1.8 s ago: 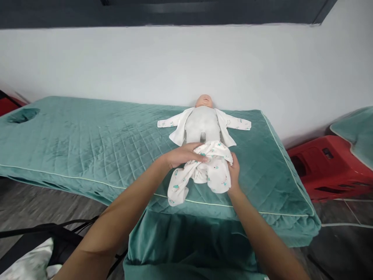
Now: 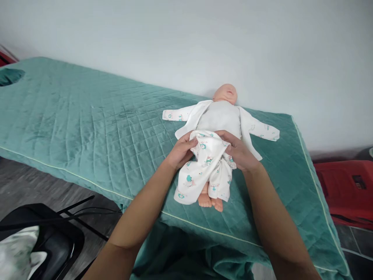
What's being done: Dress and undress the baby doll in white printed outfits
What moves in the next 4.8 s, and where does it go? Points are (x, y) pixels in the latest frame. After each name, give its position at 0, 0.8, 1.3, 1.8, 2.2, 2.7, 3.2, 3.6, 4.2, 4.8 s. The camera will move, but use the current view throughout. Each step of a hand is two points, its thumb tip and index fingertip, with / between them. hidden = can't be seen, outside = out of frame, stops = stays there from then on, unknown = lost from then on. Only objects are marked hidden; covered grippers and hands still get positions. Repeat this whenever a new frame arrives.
white printed baby pants: (207, 163) (210, 166) (204, 167) (211, 167) (213, 173) (216, 196) (209, 196) (211, 196) (208, 193) (207, 171)
left hand: (202, 140)/(203, 138) (206, 166)/(206, 159) (199, 144)/(199, 142) (201, 159)/(207, 144) (208, 158)/(209, 153) (209, 216)/(211, 204) (194, 211)/(191, 206) (194, 205)/(191, 202) (188, 177)/(187, 177) (193, 147)/(195, 146)
right hand: (223, 145)/(211, 137) (217, 146)/(214, 132) (205, 160)/(200, 139) (210, 147)/(205, 140) (207, 158)/(206, 153) (210, 170)/(205, 172) (210, 180)/(207, 177) (203, 179)/(206, 175) (204, 185)/(203, 176) (206, 166)/(203, 158)

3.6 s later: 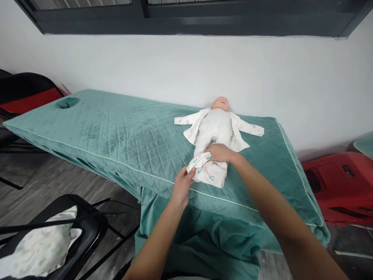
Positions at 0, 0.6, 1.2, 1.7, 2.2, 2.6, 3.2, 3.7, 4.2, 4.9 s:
white printed baby pants: (210, 170) (207, 166) (206, 154) (209, 154) (210, 152) (210, 153) (210, 145) (211, 148) stops
left hand: (197, 167)/(195, 172) (193, 155)/(192, 157) (196, 138)/(197, 138) (197, 142)/(198, 139) (192, 134)/(197, 139) (211, 144)/(209, 145) (205, 120)/(203, 123) (200, 124)/(200, 127) (201, 129)/(200, 129) (197, 137)/(201, 130)
right hand: (204, 161)/(207, 160) (204, 159)/(204, 157) (205, 148)/(203, 146) (209, 146)/(209, 142) (220, 136)/(220, 137) (215, 141)/(217, 140) (226, 131)/(227, 137) (230, 128)/(232, 127) (229, 136)/(230, 133) (232, 137)/(231, 135)

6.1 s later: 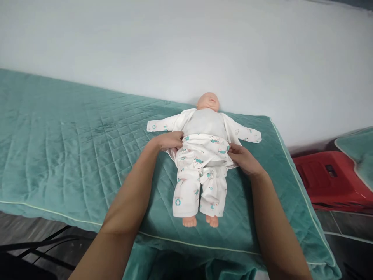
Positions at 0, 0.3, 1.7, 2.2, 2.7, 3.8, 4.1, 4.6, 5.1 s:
left hand: (182, 150)/(185, 144) (183, 149)/(184, 143) (189, 143)/(195, 140) (187, 146)/(194, 141) (185, 145)/(192, 143) (199, 142)/(196, 135) (199, 138)/(193, 139) (191, 124)/(184, 126) (186, 135)/(184, 135)
right hand: (223, 155)/(222, 153) (221, 149)/(222, 149) (221, 147)/(218, 143) (222, 150)/(218, 147) (223, 151)/(218, 148) (223, 151)/(217, 148) (223, 150)/(220, 150) (222, 146)/(224, 147) (223, 146)/(225, 148)

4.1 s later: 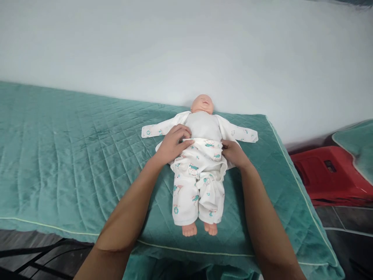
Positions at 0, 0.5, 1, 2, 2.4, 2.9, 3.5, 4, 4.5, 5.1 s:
white printed baby pants: (199, 177) (196, 173) (196, 174) (197, 174) (197, 174) (197, 175) (197, 175) (199, 170) stops
left hand: (194, 142)/(188, 142) (185, 127)/(179, 130) (181, 139)/(179, 139) (182, 141)/(180, 138) (182, 137)/(179, 137) (179, 138)/(179, 134) (193, 137)/(188, 135) (191, 122)/(187, 123) (182, 123)/(180, 123) (182, 134)/(181, 132)
right hand: (220, 152)/(217, 152) (218, 148)/(220, 149) (219, 148)/(222, 149) (218, 137)/(216, 141) (214, 142)/(217, 139) (212, 144)/(217, 143) (212, 137)/(215, 140) (213, 125)/(216, 127) (225, 127)/(227, 130) (220, 138)/(223, 135)

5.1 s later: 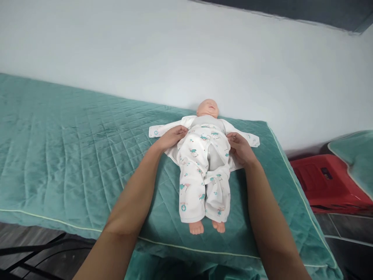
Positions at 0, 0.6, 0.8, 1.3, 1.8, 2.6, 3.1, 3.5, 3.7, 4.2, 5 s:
left hand: (189, 135)/(188, 134) (185, 138)/(185, 136) (185, 138)/(187, 138) (190, 142)/(195, 142) (193, 142)/(196, 139) (196, 144)/(199, 138) (196, 142)/(197, 138) (195, 142)/(198, 136) (195, 142)/(199, 135) (197, 143)/(200, 138) (199, 142)/(200, 140)
right hand: (226, 141)/(228, 138) (225, 143)/(227, 142) (224, 144)/(224, 144) (219, 144)/(218, 140) (222, 142)/(221, 140) (218, 144)/(215, 142) (220, 143)/(217, 143) (218, 147)/(215, 143) (218, 147)/(215, 143) (216, 147)/(214, 141) (215, 143)/(214, 142)

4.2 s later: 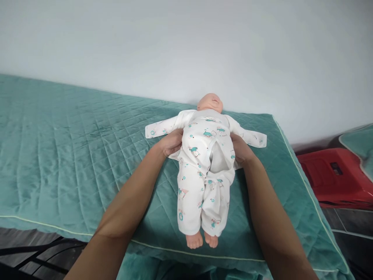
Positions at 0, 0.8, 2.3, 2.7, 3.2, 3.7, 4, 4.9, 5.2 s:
white printed baby pants: (206, 172) (206, 174) (204, 174) (205, 169) (204, 170) (204, 172) (203, 166) (203, 162) (204, 162)
left hand: (196, 141)/(199, 136) (198, 140)/(199, 137) (195, 128)/(196, 131) (197, 135)/(200, 131) (194, 121)/(196, 119) (200, 123)/(194, 124) (199, 113)/(195, 115) (193, 118)/(200, 116) (187, 124)/(192, 119)
right hand: (217, 145)/(215, 138) (216, 141)/(214, 139) (218, 134)/(215, 132) (224, 135)/(222, 131) (223, 124)/(222, 122) (212, 125)/(220, 129) (215, 114)/(218, 120) (223, 121)/(226, 126) (227, 125)/(224, 121)

